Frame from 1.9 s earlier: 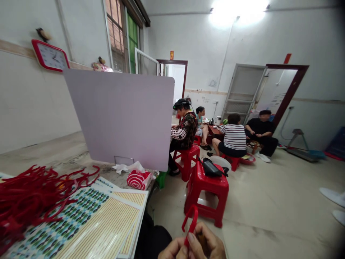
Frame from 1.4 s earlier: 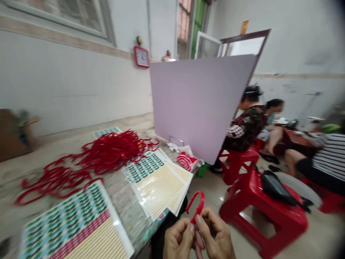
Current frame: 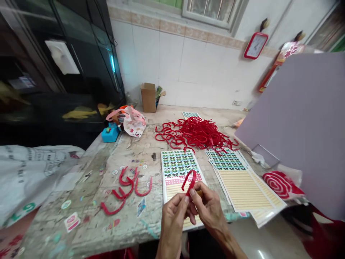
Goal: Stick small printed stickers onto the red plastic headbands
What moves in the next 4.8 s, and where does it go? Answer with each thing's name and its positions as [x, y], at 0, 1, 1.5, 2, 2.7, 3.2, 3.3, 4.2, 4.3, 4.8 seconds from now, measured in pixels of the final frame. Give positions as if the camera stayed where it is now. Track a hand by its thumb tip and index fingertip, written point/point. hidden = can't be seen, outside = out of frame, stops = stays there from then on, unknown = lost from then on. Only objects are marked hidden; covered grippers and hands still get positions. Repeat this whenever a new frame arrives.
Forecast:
red plastic headband: [192, 177] [178, 167] [163, 171] stops
small yellow craft knife: [199, 194] hidden hidden hidden hidden [174, 181] stops
left hand: [191, 197]/[198, 203] [182, 181]/[183, 183] [167, 185]/[169, 186] stops
right hand: [191, 192]/[193, 200] [216, 181]/[212, 183] [180, 180]/[178, 181] [173, 179]/[173, 181] stops

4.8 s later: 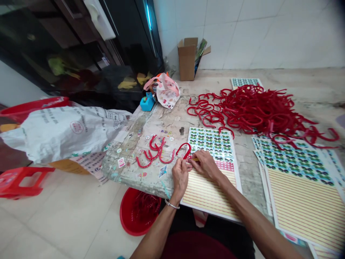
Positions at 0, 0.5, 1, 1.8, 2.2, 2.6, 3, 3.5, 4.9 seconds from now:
red plastic headband: [185, 146] [188, 146] [222, 143] [217, 145] [223, 148] [221, 151] [227, 161] [229, 163] [230, 164]
pink dotted sticker strip: [211, 168] [220, 167] [233, 164] [232, 167] [231, 167] [247, 167] [251, 165] [243, 163] [242, 166]
small yellow craft knife: [196, 160] [216, 161] [254, 162] [266, 185] [263, 183] [262, 183] [263, 174] [251, 171] [248, 174]
left hand: [186, 160]/[189, 162] [188, 161]/[190, 164] [217, 157]/[222, 161] [216, 159]/[222, 161] [221, 165]/[227, 167] [221, 168]/[227, 168] [227, 173]/[232, 175] [228, 176]/[234, 179] [231, 178]/[237, 188]

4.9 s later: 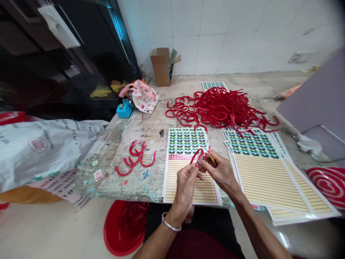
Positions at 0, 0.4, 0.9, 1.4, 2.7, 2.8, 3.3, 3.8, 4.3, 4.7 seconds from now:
red plastic headband: [198, 154] [197, 154] [197, 156] [199, 158] [206, 164] [207, 165] [209, 169] [212, 171] stops
pink dotted sticker strip: [207, 154] [207, 153] [217, 158] [212, 157] [220, 158] [219, 159] [222, 162] [223, 165] [222, 164] [225, 165]
small yellow craft knife: [212, 160] [210, 160] [213, 165] [213, 165] [225, 166] [224, 165] [227, 167] [228, 172] stops
left hand: [199, 166]/[205, 174] [199, 165]/[204, 172] [199, 164]/[204, 170] [199, 165]/[204, 170] [206, 170]/[212, 178] [206, 171]/[211, 178] [207, 178]/[212, 185] [214, 179]/[217, 188] stops
right hand: [200, 160]/[203, 165] [199, 161]/[204, 165] [205, 161]/[207, 170] [205, 161]/[203, 166] [214, 162]/[212, 164] [215, 162]/[211, 161] [218, 164]/[215, 165] [216, 171]/[213, 171] [216, 171]/[214, 174] [218, 170]/[217, 177]

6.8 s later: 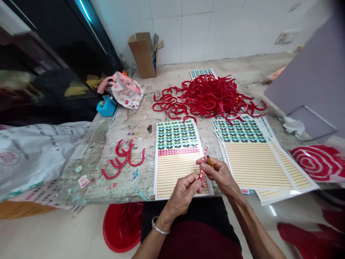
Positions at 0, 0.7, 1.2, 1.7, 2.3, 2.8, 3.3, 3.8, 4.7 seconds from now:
red plastic headband: [202, 171] [202, 165] [200, 168] [198, 172] [139, 156] [122, 148] [118, 155] stops
pink dotted sticker strip: [204, 161] [202, 164] [202, 167] [199, 176] hidden hidden hidden hidden hidden
small yellow craft knife: [210, 163] [209, 164] [209, 163] [210, 162] [200, 159] [184, 122] [206, 130] [198, 146] [192, 155]
red plastic headband: hidden hidden hidden hidden hidden hidden [183, 126] [179, 162] [147, 153]
red plastic headband: hidden hidden hidden hidden hidden hidden [187, 119] [180, 132] [193, 141]
left hand: [201, 181]/[206, 189] [201, 183]/[207, 189] [199, 181]/[204, 186] [198, 184]/[205, 187] [142, 162]/[143, 152] [125, 156]/[125, 148] [159, 154]/[164, 152] [170, 157]/[174, 157] [147, 166]/[148, 166]
right hand: [202, 166]/[198, 163] [199, 174]/[198, 158] [198, 175]/[200, 162] [203, 165]/[202, 169] [194, 161]/[192, 162] [180, 123]/[183, 124] [197, 129]/[196, 133] [193, 147]/[193, 148] [187, 158]/[187, 154]

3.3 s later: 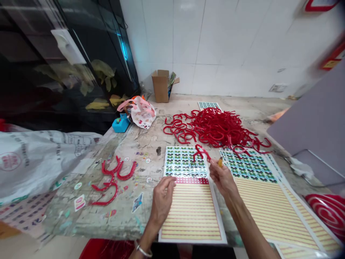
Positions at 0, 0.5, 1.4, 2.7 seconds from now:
small yellow craft knife: [220, 163] [212, 178] [205, 187] [174, 180]
red plastic headband: [197, 155] [191, 194] [161, 180] [163, 167]
red plastic headband: [204, 150] [196, 162] [212, 175] [212, 175]
left hand: [173, 182]/[177, 180] [183, 188]/[186, 187] [160, 195]/[160, 195] [165, 182]/[166, 183]
right hand: [212, 161]/[210, 164] [207, 179]/[206, 180] [200, 191]/[199, 185] [170, 181]/[171, 181]

